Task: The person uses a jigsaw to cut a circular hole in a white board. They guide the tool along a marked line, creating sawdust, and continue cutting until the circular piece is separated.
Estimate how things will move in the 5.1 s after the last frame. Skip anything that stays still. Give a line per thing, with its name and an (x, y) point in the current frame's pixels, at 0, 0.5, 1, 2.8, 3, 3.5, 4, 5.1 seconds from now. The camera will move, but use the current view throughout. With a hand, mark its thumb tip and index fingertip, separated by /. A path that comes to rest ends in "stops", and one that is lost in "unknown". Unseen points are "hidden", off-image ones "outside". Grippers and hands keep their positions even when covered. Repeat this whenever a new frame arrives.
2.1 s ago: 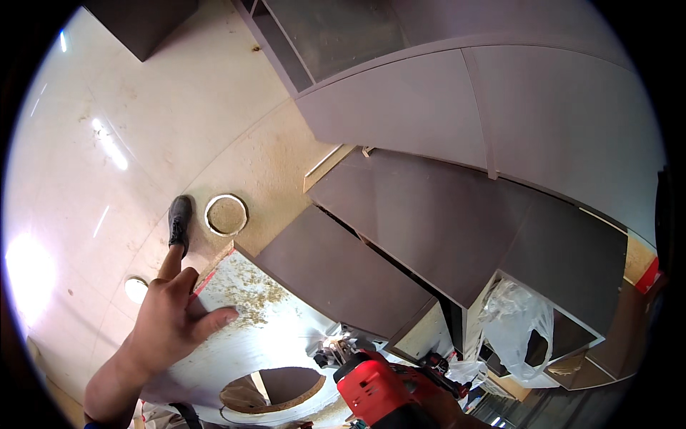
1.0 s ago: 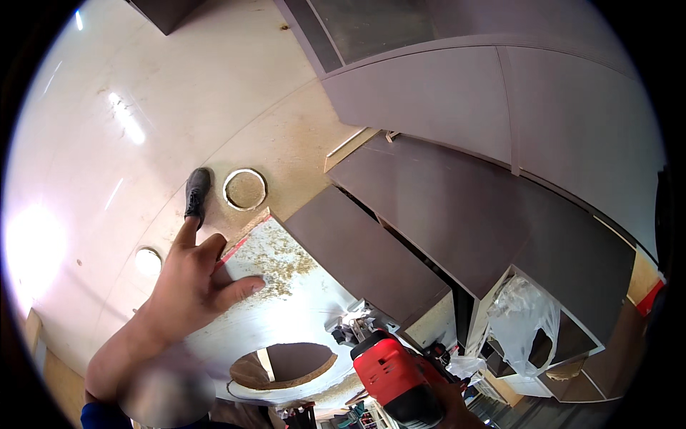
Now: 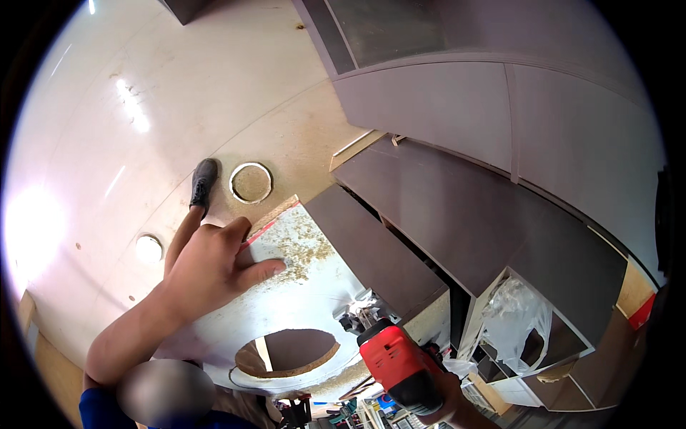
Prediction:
red and black jigsaw: hidden (393, 357) (392, 356) (388, 348) (383, 345) (381, 339) (442, 382) (396, 330)
left hand: (279, 273)/(238, 254) (284, 276)/(240, 259) (283, 257)/(246, 259) (285, 244)/(253, 256) (281, 239)/(252, 253) (280, 242)/(261, 223) (416, 384)/(436, 387) (453, 327)/(427, 327)

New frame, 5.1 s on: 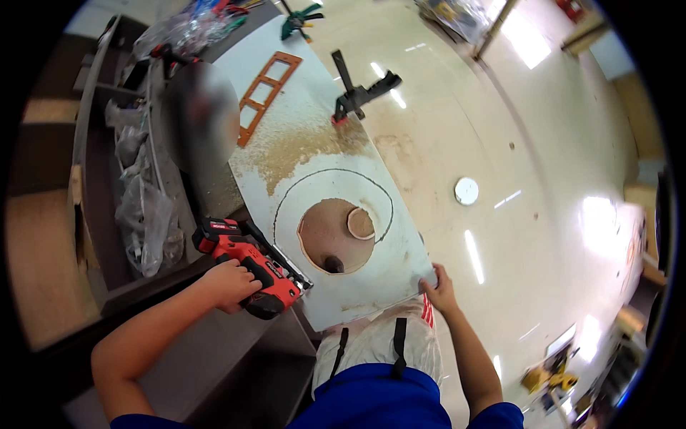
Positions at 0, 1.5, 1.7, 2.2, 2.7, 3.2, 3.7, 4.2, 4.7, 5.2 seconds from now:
red and black jigsaw: (263, 272) (265, 273) (268, 278) (272, 282) (278, 286) (284, 290) (288, 292) (292, 294) (297, 296) (301, 300)
left hand: (238, 301)/(249, 289) (230, 281)/(240, 276) (235, 287)/(241, 280) (238, 291)/(242, 285) (245, 295)/(251, 290) (252, 298)/(254, 293) (256, 301)/(258, 296) (257, 304)/(267, 296) (262, 308)/(270, 300) (270, 313)/(270, 306)
right hand: (422, 280)/(430, 266) (347, 309)/(343, 292) (338, 308)/(332, 292) (337, 308)/(331, 293) (335, 306)/(332, 293) (312, 310)/(318, 300) (310, 310)/(319, 301) stops

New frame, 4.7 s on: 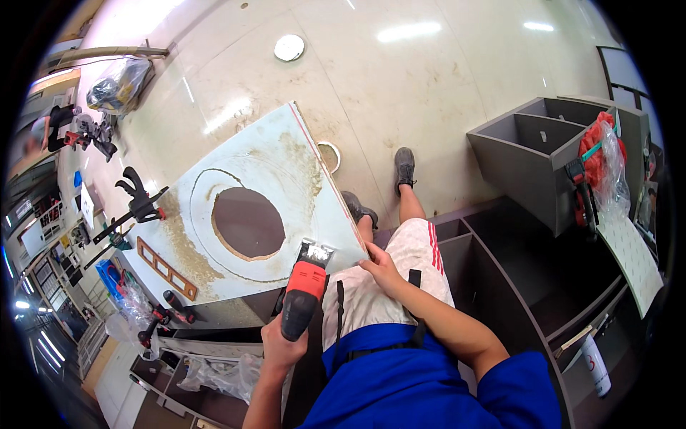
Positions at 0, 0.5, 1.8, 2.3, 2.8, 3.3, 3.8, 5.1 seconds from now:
red and black jigsaw: (307, 281) (309, 278) (314, 271) (313, 265) (315, 261) (316, 256) (317, 251) (321, 259)
left hand: (305, 324)/(299, 313) (309, 320)/(303, 316) (318, 318)/(310, 302) (322, 312)/(314, 303) (323, 309)/(317, 301) (326, 305)/(320, 297) (329, 300)/(323, 293) (334, 305)/(327, 293)
right hand: (358, 262)/(356, 241) (355, 265)/(356, 243) (319, 311)/(317, 268) (321, 305)/(317, 264) (322, 302)/(318, 261) (324, 296)/(319, 254) (329, 292)/(321, 251) (336, 299)/(324, 250)

